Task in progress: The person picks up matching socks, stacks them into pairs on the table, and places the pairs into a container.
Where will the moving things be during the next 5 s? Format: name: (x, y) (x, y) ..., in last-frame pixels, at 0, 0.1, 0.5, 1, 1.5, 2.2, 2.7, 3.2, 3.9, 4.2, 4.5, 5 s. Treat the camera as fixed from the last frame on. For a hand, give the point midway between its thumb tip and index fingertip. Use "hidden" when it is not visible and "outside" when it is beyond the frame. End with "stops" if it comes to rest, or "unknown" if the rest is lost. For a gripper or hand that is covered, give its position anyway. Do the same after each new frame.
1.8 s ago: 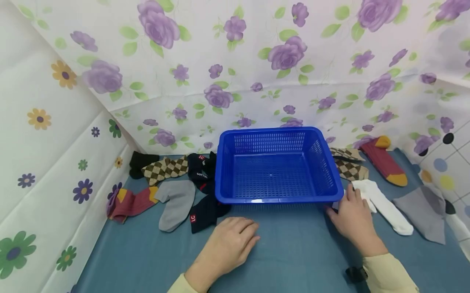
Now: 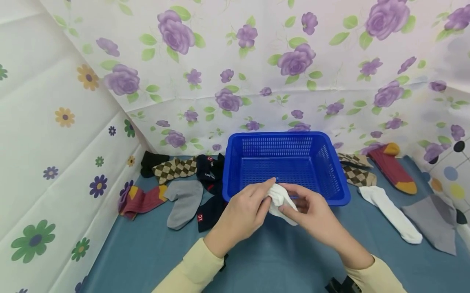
white ankle sock: (281, 203) (282, 204) (284, 200) (287, 198) (283, 204) (278, 229) (280, 237) (280, 236) (278, 235) (277, 235) (277, 235) (281, 237)
left hand: (269, 189) (269, 188) (273, 188) (266, 185) (251, 195) (246, 215) (249, 228) (250, 224) (254, 229) (254, 229) (253, 229) (246, 212)
right hand: (275, 195) (279, 192) (277, 189) (289, 188) (299, 194) (296, 217) (298, 227) (298, 224) (291, 233) (292, 232) (292, 233) (327, 215)

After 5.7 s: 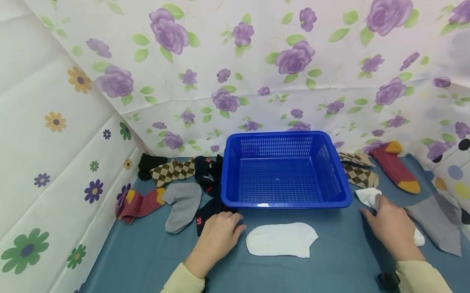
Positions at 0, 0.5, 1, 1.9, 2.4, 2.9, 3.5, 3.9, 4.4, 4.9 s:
white ankle sock: (376, 202) (359, 202) (361, 182) (272, 200) (271, 204) (274, 208) (278, 199) (280, 195) (278, 204) (281, 209)
left hand: (241, 221) (244, 219) (253, 217) (276, 199) (276, 197) (278, 201) (277, 193) (273, 197) (258, 206) (248, 197)
right hand: (364, 206) (358, 208) (355, 184) (269, 210) (273, 199) (275, 198) (270, 189) (281, 186) (298, 184) (306, 197)

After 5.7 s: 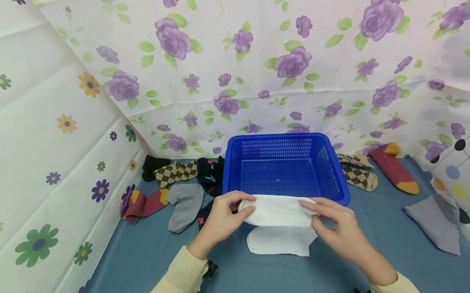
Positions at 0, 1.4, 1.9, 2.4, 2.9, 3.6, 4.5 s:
white ankle sock: (279, 211) (283, 238) stops
left hand: (251, 203) (259, 231) (257, 231) (255, 226) (260, 233) (255, 233) (254, 233)
right hand: (302, 209) (300, 231) (300, 230) (302, 228) (292, 238) (296, 232) (302, 237)

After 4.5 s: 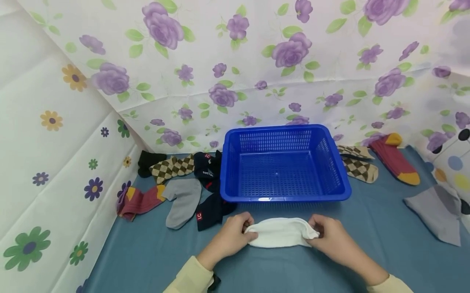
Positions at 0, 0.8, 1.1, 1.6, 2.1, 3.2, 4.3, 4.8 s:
white ankle sock: hidden hidden hidden (278, 157) (276, 158) (274, 171) (274, 176) (274, 176)
white ankle sock: (281, 232) (279, 199) (276, 169) (278, 146) (276, 150) (274, 164) stops
left hand: (253, 229) (247, 197) (245, 169) (250, 147) (250, 150) (251, 160) (251, 142) (248, 141)
right hand: (302, 233) (302, 200) (299, 169) (299, 145) (293, 149) (292, 161) (291, 154) (287, 152)

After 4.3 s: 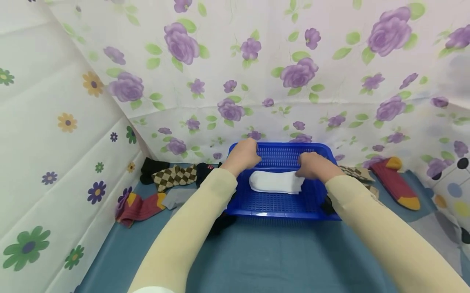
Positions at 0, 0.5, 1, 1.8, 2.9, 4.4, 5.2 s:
red sock with yellow heel and purple cuff: (395, 182) (395, 182) (395, 182) (395, 182) (387, 174) (282, 204) (271, 204)
left hand: (255, 155) (254, 154) (257, 195) (259, 236) (257, 242) (272, 219) (267, 211)
right hand: (294, 168) (291, 167) (293, 198) (338, 174) (382, 184) (284, 206) (289, 198)

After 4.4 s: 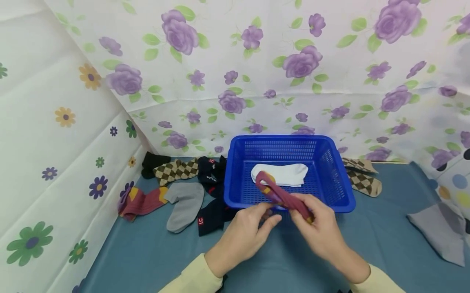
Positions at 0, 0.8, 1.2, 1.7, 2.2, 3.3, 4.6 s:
red sock with yellow heel and purple cuff: (285, 198) (274, 198) (288, 226) (281, 235) (280, 229) (283, 236) (286, 233)
left hand: (274, 212) (269, 205) (275, 226) (265, 228) (252, 224) (244, 227) (243, 234)
right hand: (287, 200) (292, 191) (283, 211) (280, 225) (295, 227) (312, 213) (336, 237)

